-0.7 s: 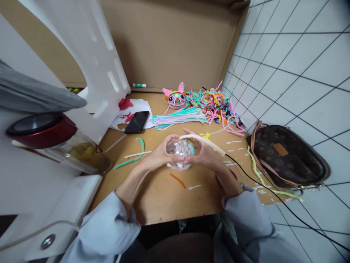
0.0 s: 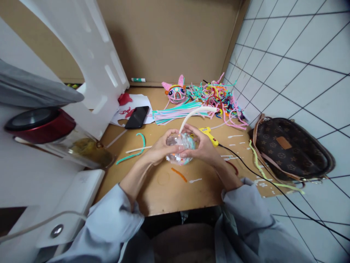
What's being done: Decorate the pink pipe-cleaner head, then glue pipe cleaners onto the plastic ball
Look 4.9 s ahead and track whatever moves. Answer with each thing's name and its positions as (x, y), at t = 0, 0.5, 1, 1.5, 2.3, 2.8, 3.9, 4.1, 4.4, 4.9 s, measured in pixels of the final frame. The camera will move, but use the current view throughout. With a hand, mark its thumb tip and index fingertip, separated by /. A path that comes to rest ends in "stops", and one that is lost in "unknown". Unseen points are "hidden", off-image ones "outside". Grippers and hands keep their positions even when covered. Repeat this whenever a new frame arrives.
clear plastic ball: (180, 148) (178, 145) (178, 145) (177, 145) (173, 140) (173, 140) (176, 143) stops
yellow hot glue gun: (209, 135) (209, 135) (209, 135) (209, 135) (202, 133) (203, 127) (201, 123) stops
long cream pipe cleaner: (194, 112) (177, 97) (182, 102) (183, 106) (174, 98) (177, 103) (190, 110) stops
left hand: (186, 148)/(180, 135) (180, 143)/(175, 131) (180, 148)/(177, 132) (179, 147)/(177, 132) (176, 139)/(168, 128) (176, 140)/(169, 127) (181, 144)/(173, 130) stops
right hand: (177, 156)/(180, 125) (180, 155)/(181, 124) (178, 157)/(182, 123) (177, 156)/(180, 124) (201, 133)/(210, 132) (205, 132)/(211, 129) (202, 129)/(205, 129) stops

